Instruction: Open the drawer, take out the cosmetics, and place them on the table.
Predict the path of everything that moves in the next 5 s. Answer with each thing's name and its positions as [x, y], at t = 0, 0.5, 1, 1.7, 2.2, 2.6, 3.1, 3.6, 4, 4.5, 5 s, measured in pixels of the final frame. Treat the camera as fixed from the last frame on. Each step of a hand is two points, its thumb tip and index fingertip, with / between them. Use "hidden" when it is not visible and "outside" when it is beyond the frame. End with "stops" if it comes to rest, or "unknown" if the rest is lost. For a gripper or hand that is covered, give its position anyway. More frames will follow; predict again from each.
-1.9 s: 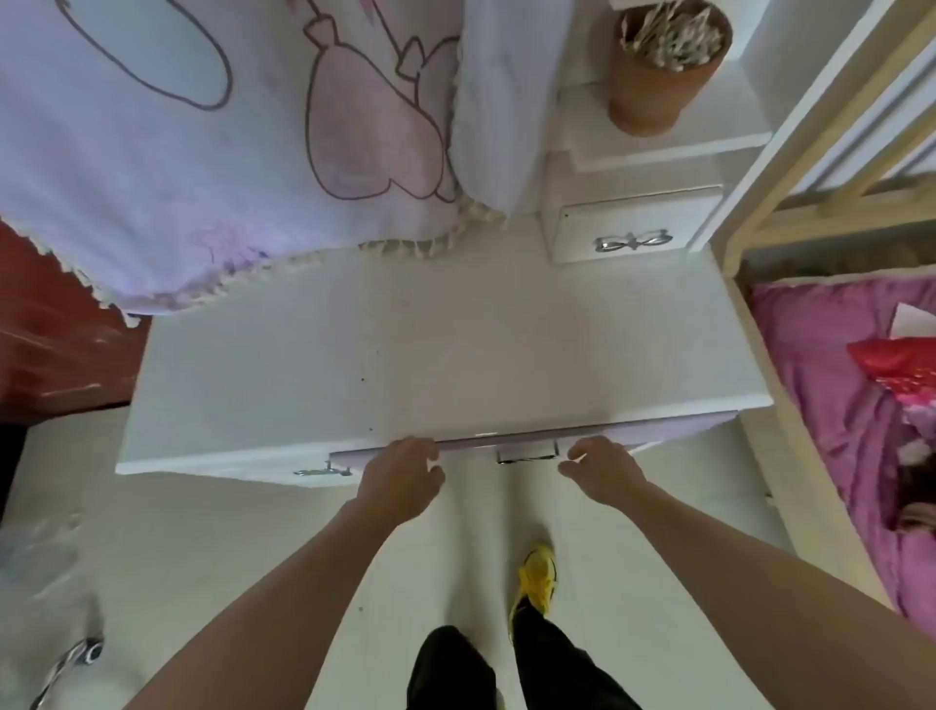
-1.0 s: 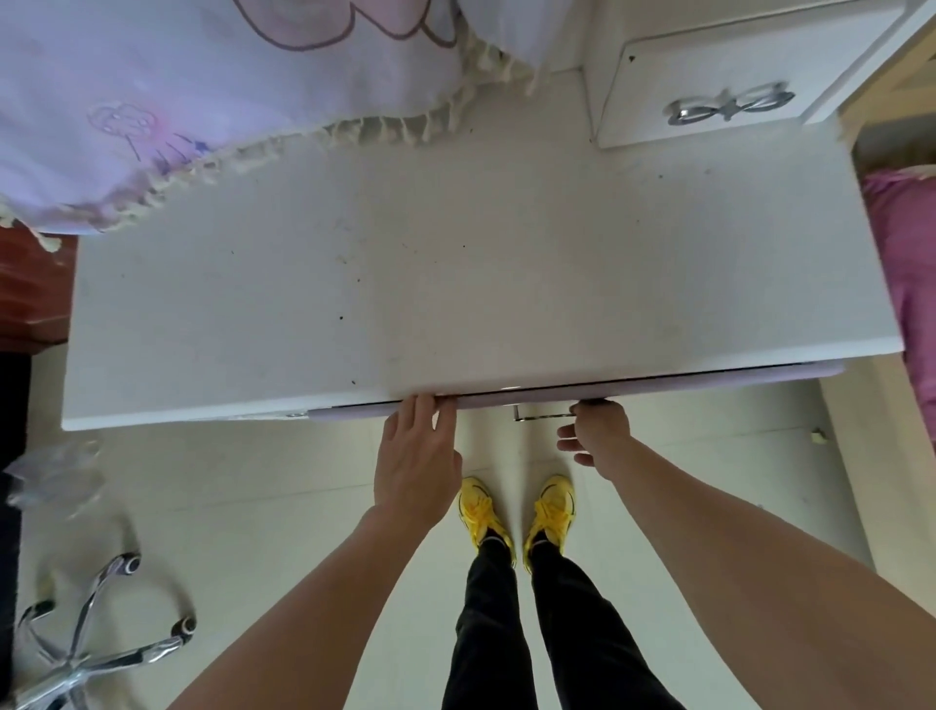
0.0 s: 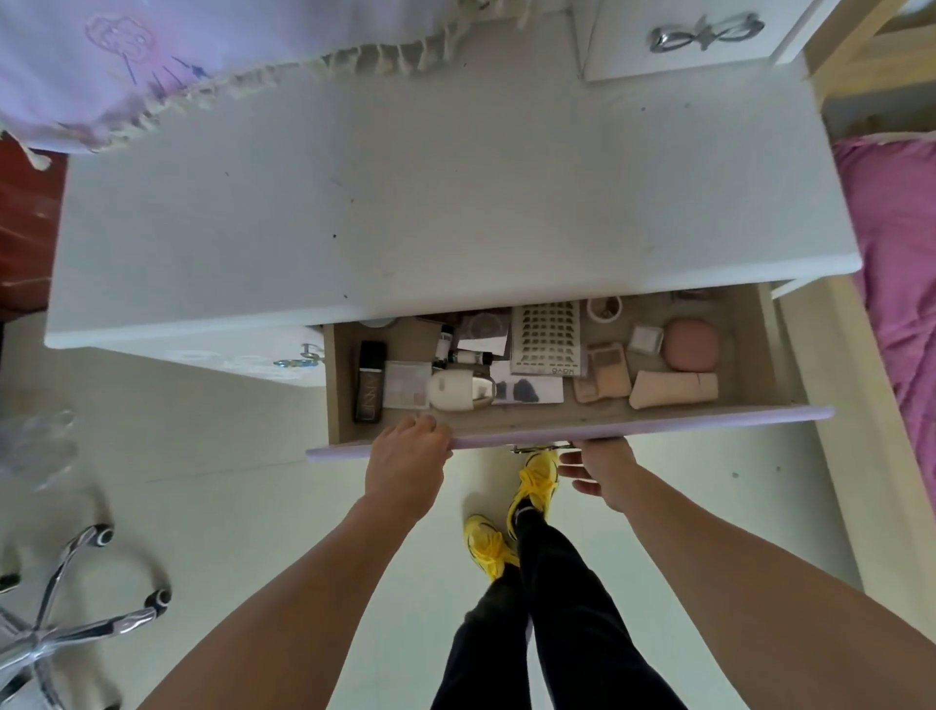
wooden drawer with lilac front: [563, 381] [544, 386] [457, 397] stops
clear box of false eyelashes: [547, 338] [547, 338] [547, 338] [532, 347] [455, 411] [389, 424] [362, 451] [200, 312] [121, 235] [127, 144] [167, 156]
white oval bottle with silver cap: [459, 389] [459, 389] [459, 389] [459, 389] [456, 387] [453, 385] [457, 408] [349, 238] [206, 137] [177, 95] [174, 64]
left hand: [452, 437]/[451, 432] [452, 435]/[455, 446] [482, 420]/[475, 437] [475, 423]/[469, 435] [418, 385]/[422, 393] [344, 409]/[352, 410] [313, 435]/[324, 435] [125, 305]/[144, 292] [63, 209]/[78, 197] [78, 120]/[80, 111] [111, 112]/[107, 118]
right hand: [578, 442]/[568, 449] [605, 464]/[603, 479] [608, 368]/[609, 381] [543, 344]/[552, 347] [483, 421]/[480, 425] [463, 389]/[468, 373] [460, 423]/[468, 405] [354, 253]/[369, 240] [202, 154]/[222, 148] [169, 107]/[190, 111] [151, 64]/[185, 69]

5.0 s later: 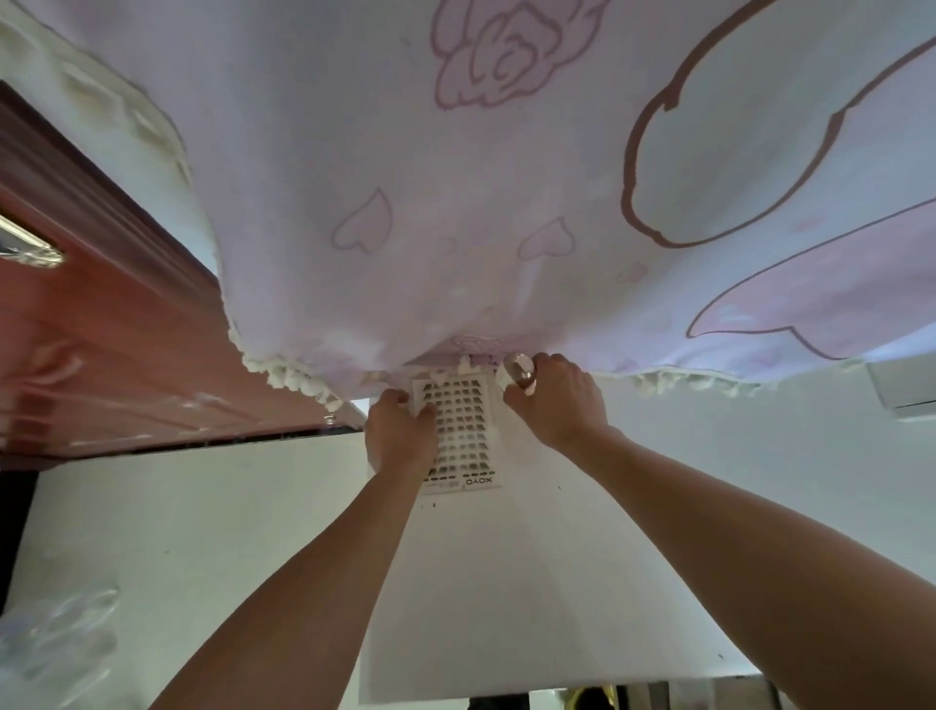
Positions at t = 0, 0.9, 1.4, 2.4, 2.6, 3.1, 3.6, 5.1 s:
clear box of false eyelashes: [456, 430] [469, 416] [456, 397] [461, 410] stops
white oval bottle with silver cap: [519, 372] [563, 356] [553, 351] stops
foundation bottle with black cap: [664, 683] [664, 683] [664, 683] [664, 683] [664, 683] [647, 662] [659, 662] [607, 349]
small clear eyeshadow palette: [689, 681] [689, 681] [689, 681] [689, 681] [678, 685] [722, 703] outside [701, 434]
left hand: [430, 403]/[406, 396] [442, 388]/[418, 378] [485, 421]/[480, 415] outside outside [686, 698]/[673, 671] [685, 696]/[667, 652] [656, 373]/[636, 337]
right hand: [513, 383]/[531, 379] [561, 378]/[577, 379] [625, 406]/[638, 387] outside/[754, 679] [723, 703]/[685, 643] [757, 709]/[735, 687] outside [717, 443]/[722, 454]

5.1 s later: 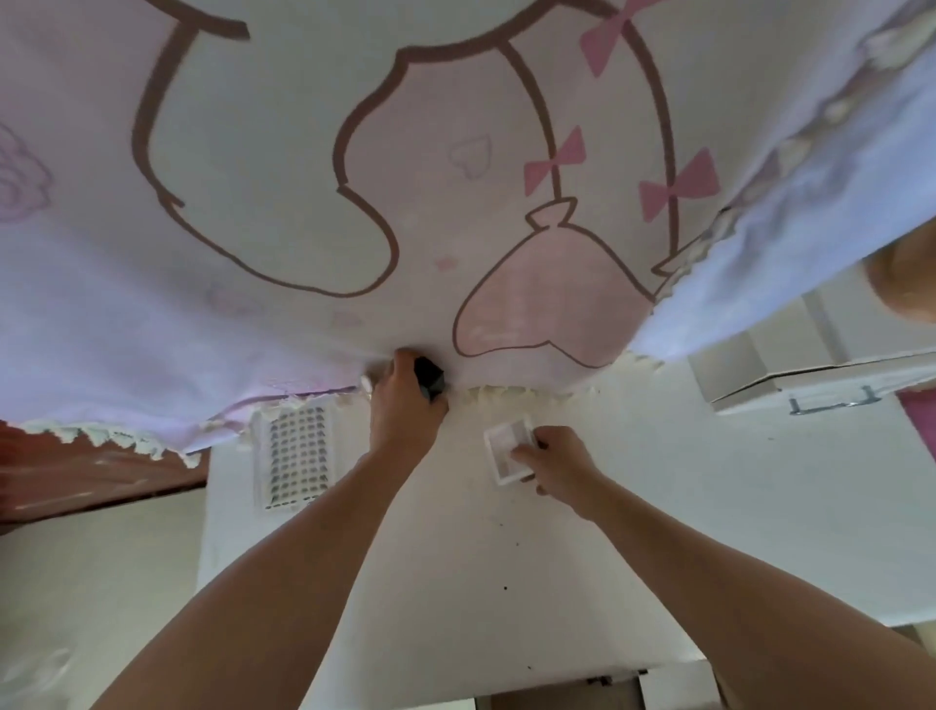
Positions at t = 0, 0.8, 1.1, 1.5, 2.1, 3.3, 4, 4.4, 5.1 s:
foundation bottle with black cap: [426, 376] [434, 401] stops
small clear eyeshadow palette: [510, 449] [484, 396] stops
rectangular mirrored makeup case: [679, 687] [679, 687] [679, 687] [679, 687] [663, 677] [679, 690] outside outside [367, 594]
small white vial with black cap: [623, 674] [623, 674] [623, 674] [623, 674] [623, 674] [621, 660] [578, 691] outside [211, 610]
small white vial with black cap: [590, 666] [590, 666] [590, 666] [590, 666] [590, 666] [585, 653] [584, 709] outside [202, 630]
left hand: [440, 398]/[419, 366] [425, 410]/[433, 373] [449, 403]/[450, 371] [595, 586]/[586, 552] outside [622, 681]/[614, 651] outside/[581, 694] outside [225, 615]/[223, 620]
right hand: [519, 457]/[523, 467] [493, 398]/[518, 407] [541, 416]/[548, 425] [656, 560]/[663, 573] [718, 707]/[709, 680] [715, 705]/[708, 676] outside outside [371, 609]/[379, 610]

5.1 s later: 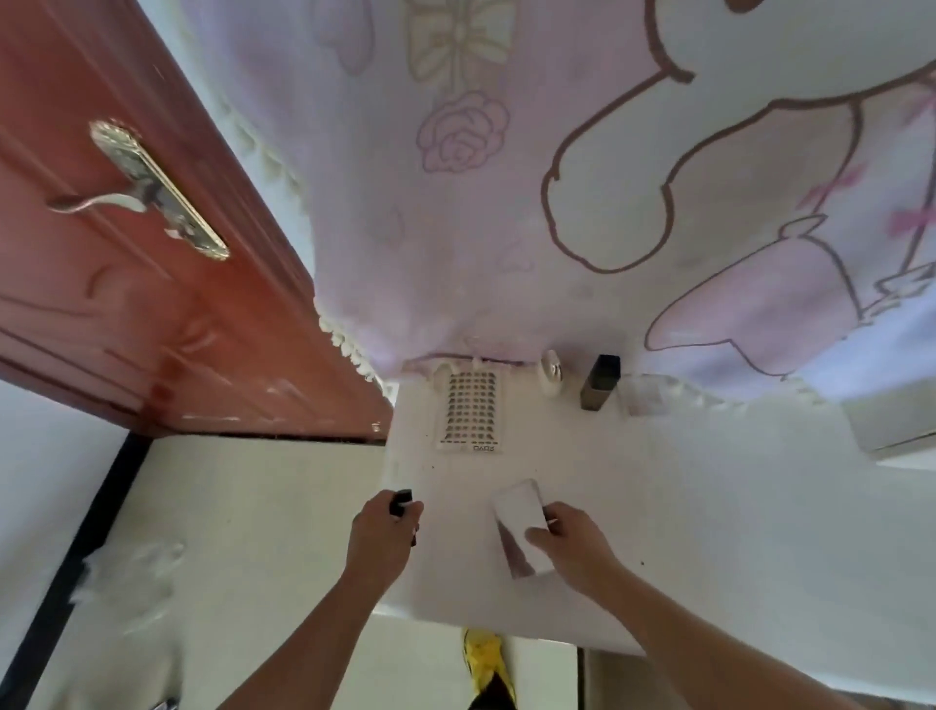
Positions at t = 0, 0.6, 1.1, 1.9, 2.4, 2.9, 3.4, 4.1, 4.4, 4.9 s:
rectangular mirrored makeup case: [524, 527] [426, 493] stops
small white vial with black cap: [401, 501] [332, 449] [474, 450] [499, 458] stops
small white vial with black cap: [398, 511] [326, 457] [467, 457] [483, 460] [467, 459] [469, 461] [457, 473] stops
square mirrored compact: [696, 662] [696, 662] [696, 662] [696, 662] [696, 662] [696, 662] [696, 662] [696, 662] [696, 662] [711, 675]
left hand: [416, 504]/[413, 509] [344, 456]/[341, 456] [489, 458]/[483, 447] [507, 467]/[496, 446] [464, 464]/[470, 446] [472, 470]/[473, 453] [465, 486]/[459, 456] [686, 698]/[668, 698] outside [749, 675]/[727, 655]
right hand: [529, 538]/[535, 541] [430, 504]/[454, 516] [554, 494]/[562, 527] [560, 499]/[571, 520] [499, 480]/[510, 437] [515, 491]/[524, 455] [517, 497]/[524, 466] outside outside outside

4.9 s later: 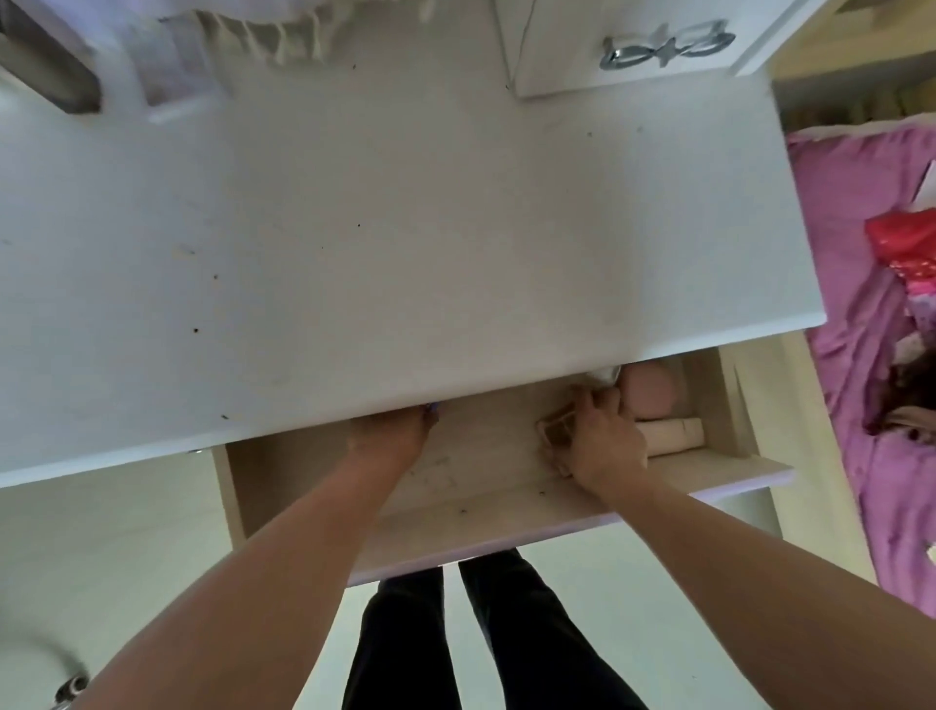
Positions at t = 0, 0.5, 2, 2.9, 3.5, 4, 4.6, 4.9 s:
square mirrored compact: [427, 416] [435, 451] outside outside outside stops
tan contour palette: [565, 435] [545, 450] outside outside [9, 401] stops
round pink compact: [649, 389] [649, 389] [649, 389] [649, 389] [649, 389] [642, 382] [624, 398] [682, 396]
left hand: [435, 406]/[430, 393] [424, 476]/[423, 427] outside outside [97, 454]/[91, 444] [447, 527]/[442, 508] [529, 494]/[520, 488] [557, 476]/[554, 458]
right hand: [540, 432]/[578, 396] [540, 451]/[553, 414] [2, 377]/[20, 344] outside/[27, 345] [261, 427]/[266, 405] [626, 453]/[633, 416] [632, 396]/[643, 388] [700, 400]/[719, 392]

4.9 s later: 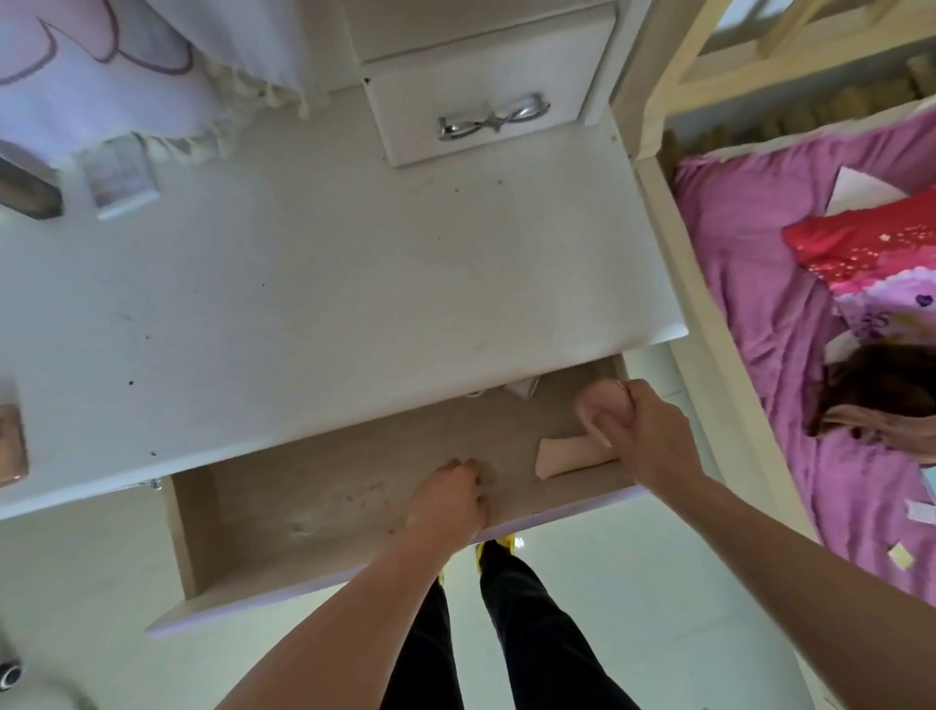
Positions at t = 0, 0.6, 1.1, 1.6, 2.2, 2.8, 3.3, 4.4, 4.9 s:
round pink compact: [604, 407] [672, 429] [560, 416] [317, 401] [184, 399] [176, 401] [90, 425] [64, 419] [64, 419]
peach cosmetic tube: [573, 455] [591, 457] [412, 456] [81, 437] outside [48, 273] [74, 273] stops
left hand: [476, 489]/[479, 472] [602, 453]/[581, 458] [399, 482]/[394, 462] [69, 467]/[79, 463] outside [49, 284]/[21, 292] [2, 318]/[8, 322] [212, 425]/[223, 425] [421, 498]/[418, 496]
right hand: [596, 409]/[617, 401] [671, 419]/[677, 415] [556, 396]/[559, 405] [304, 387]/[309, 403] [172, 379]/[179, 391] [160, 384]/[178, 387] [88, 416]/[104, 384] [390, 490]/[388, 493] [519, 408]/[530, 380]

